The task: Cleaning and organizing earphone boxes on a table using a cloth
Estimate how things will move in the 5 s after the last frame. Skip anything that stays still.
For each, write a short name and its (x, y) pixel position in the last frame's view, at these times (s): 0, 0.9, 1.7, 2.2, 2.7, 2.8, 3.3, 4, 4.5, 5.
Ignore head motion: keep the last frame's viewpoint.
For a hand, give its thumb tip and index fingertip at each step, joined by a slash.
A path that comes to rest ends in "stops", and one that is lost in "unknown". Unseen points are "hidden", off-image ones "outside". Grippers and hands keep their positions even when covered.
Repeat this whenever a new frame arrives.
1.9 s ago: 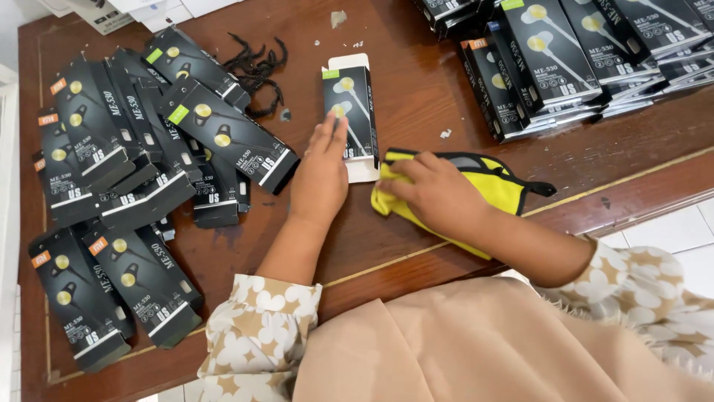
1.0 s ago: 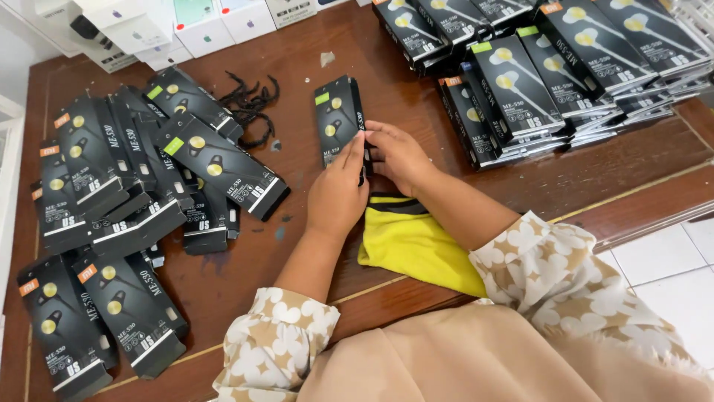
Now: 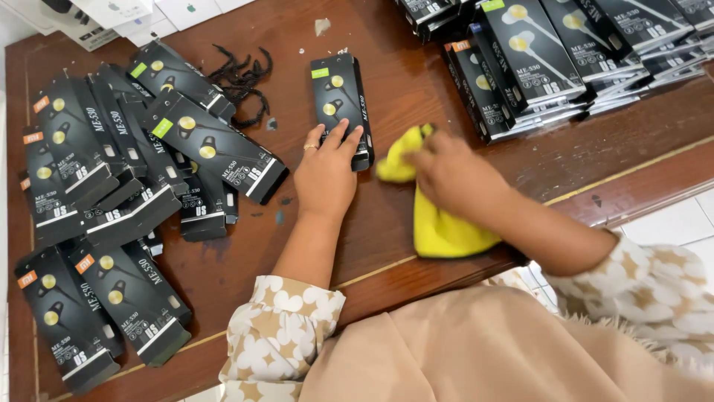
yellow cloth with black trim: (441, 207) (382, 78) (443, 218) (425, 214) stops
black earphone box with green label: (340, 109) (333, 113) (340, 85) (336, 14) (332, 47) (331, 42) (314, 37) (310, 37) (293, 46) (309, 34)
left hand: (344, 159)/(357, 133) (342, 160)/(358, 128) (326, 123)/(323, 89) (338, 109)/(287, 70) (327, 110)/(309, 82) (330, 112)/(292, 77) (331, 104)/(318, 79) (321, 106)/(298, 78) (340, 105)/(305, 77) (325, 102)/(317, 73)
right hand: (420, 177)/(411, 159) (363, 74)/(343, 57) (411, 236)/(381, 201) (346, 58)/(341, 29) (350, 93)/(352, 57) (357, 88)/(358, 69) (352, 94)/(349, 60) (363, 83)/(366, 61) (343, 117)/(336, 101) (344, 111)/(336, 80)

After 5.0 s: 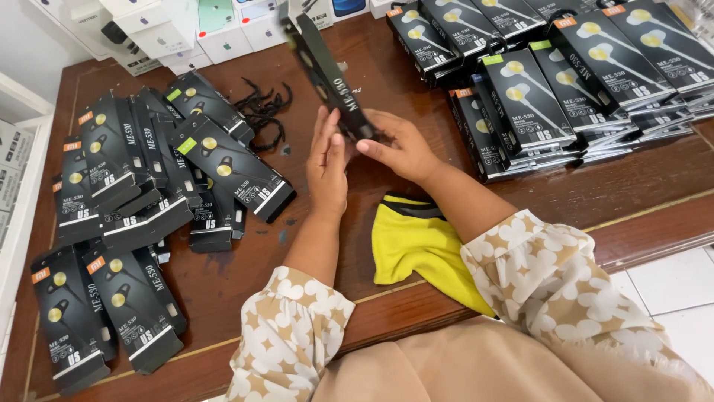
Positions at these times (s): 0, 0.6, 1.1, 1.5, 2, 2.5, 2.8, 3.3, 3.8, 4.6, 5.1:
black earphone box with green label: (327, 78) (343, 85) (151, 94) (111, 149) (112, 155) stops
left hand: (336, 136)/(331, 111) (339, 141)/(320, 109) (149, 138)/(106, 106) (119, 178)/(88, 169) (95, 175)/(60, 161) (242, 160)/(220, 124) (354, 182)/(348, 145) (366, 192)/(363, 158) (369, 193)/(365, 159) (374, 174)/(367, 146) (587, 101)/(562, 69)
right hand: (352, 144)/(347, 118) (360, 127)/(367, 84) (164, 122)/(158, 80) (118, 167)/(133, 138) (106, 159)/(127, 136) (256, 151)/(266, 148) (353, 175)/(355, 156) (368, 183)/(366, 165) (368, 185)/(366, 164) (371, 170)/(368, 146) (608, 41)/(610, 37)

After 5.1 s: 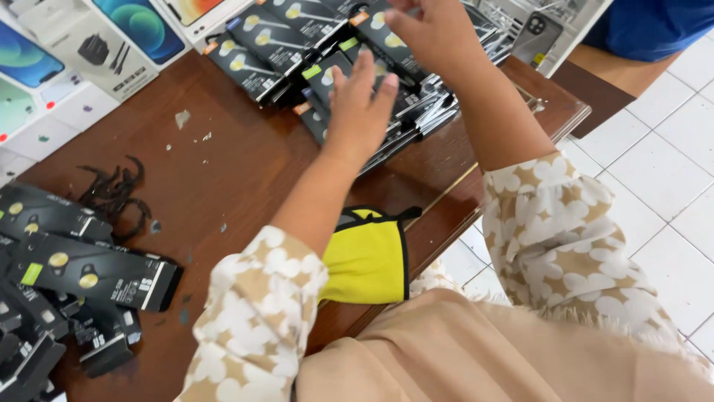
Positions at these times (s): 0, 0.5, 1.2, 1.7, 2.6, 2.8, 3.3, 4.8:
black earphone box with orange label and cord handle: (396, 42) (395, 42) (388, 46) (308, 16) (182, 132) (168, 130) (170, 127) (172, 134)
left hand: (390, 79)/(365, 51) (410, 102)/(397, 68) (407, 108)/(389, 74) (321, 86)/(296, 34) (206, 186)/(189, 168) (193, 186)/(175, 170) (190, 182)/(183, 168) (188, 183)/(172, 162)
right hand: (389, 15)/(391, 9) (398, 56)/(405, 37) (391, 62)/(394, 50) unknown

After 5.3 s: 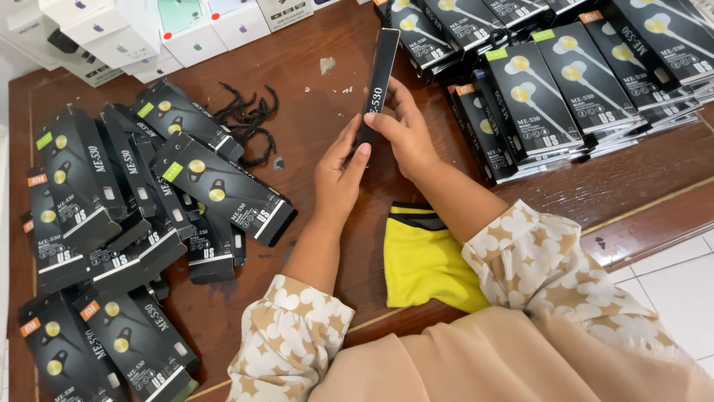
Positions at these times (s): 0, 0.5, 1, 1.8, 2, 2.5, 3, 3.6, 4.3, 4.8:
black earphone box with orange label and cord handle: (377, 87) (389, 91) (370, 99) (349, 119) (350, 127) (356, 135) (351, 120) (367, 106) (369, 99) (350, 93)
left hand: (366, 144)/(358, 116) (372, 151)/(366, 119) (357, 149)/(351, 117) (327, 135)/(311, 112) (330, 137)/(310, 114) (328, 135)/(301, 115) (326, 138)/(280, 119) (340, 140)/(315, 124) (343, 141)/(330, 132) (342, 138)/(328, 124)
right hand: (368, 115)/(376, 77) (397, 92)/(402, 49) (392, 115)/(387, 59) (379, 145)/(362, 76) (380, 145)/(360, 85) (392, 117)/(372, 106) (406, 79)/(390, 81) (423, 68)/(429, 54) (358, 113)/(408, 72) (341, 139)/(360, 95)

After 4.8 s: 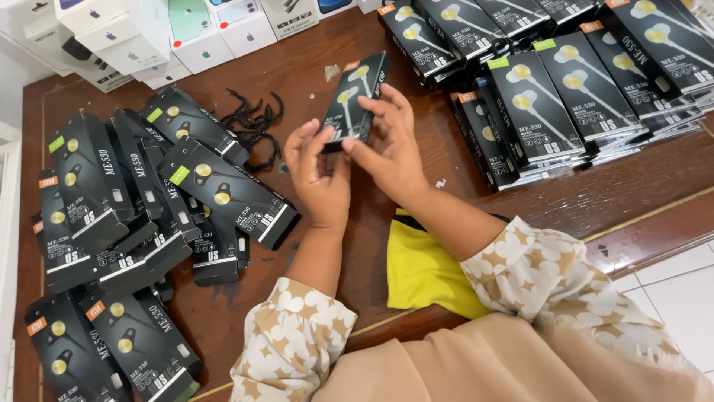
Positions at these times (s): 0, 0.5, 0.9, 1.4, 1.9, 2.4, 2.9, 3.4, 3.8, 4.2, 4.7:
black earphone box with orange label and cord handle: (354, 100) (354, 109) (351, 100) (350, 89) (365, 98) (369, 113) (365, 107) (333, 132) (337, 132) (331, 129) (330, 127)
left hand: (346, 145)/(332, 131) (343, 143)/(319, 119) (330, 142)/(326, 127) (340, 142)/(328, 125) (345, 150)/(333, 123) (339, 152)/(331, 124) (346, 149)/(317, 114) (356, 144)/(290, 115) (357, 146)/(300, 111) (354, 151)/(309, 113) (351, 154)/(320, 111)
right hand: (344, 145)/(363, 102) (374, 110)/(374, 90) (376, 121)/(377, 88) (372, 141)/(380, 86) (360, 128)/(381, 88) (385, 110)/(400, 74) (378, 119)/(389, 86) (346, 154)/(354, 126) (350, 151)/(354, 133) (355, 146)/(357, 133) (352, 150)/(352, 124)

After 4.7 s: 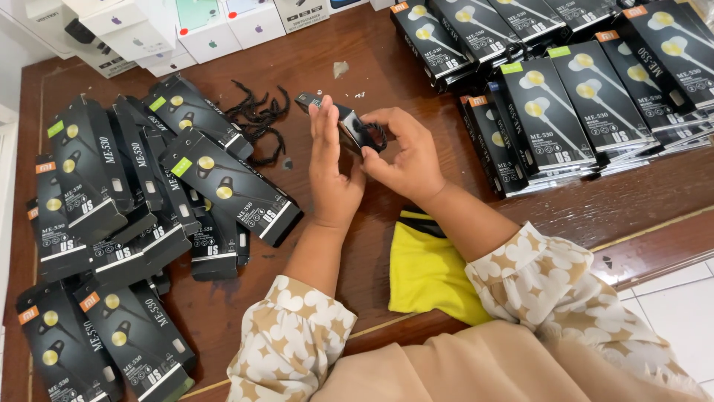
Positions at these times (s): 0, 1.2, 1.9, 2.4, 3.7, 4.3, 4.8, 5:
left hand: (360, 152)/(332, 106) (356, 151)/(349, 109) (358, 146)/(335, 113) (365, 143)/(324, 122) (338, 136)/(337, 147) (347, 135)/(344, 142) (351, 140)/(350, 141) (353, 141)/(351, 139)
right hand: (362, 148)/(364, 121) (377, 149)/(386, 78) (369, 145)/(388, 79) (370, 130)/(396, 76) (381, 120)/(401, 73) (358, 138)/(369, 135) (360, 136)/(363, 132) (359, 136)/(370, 128)

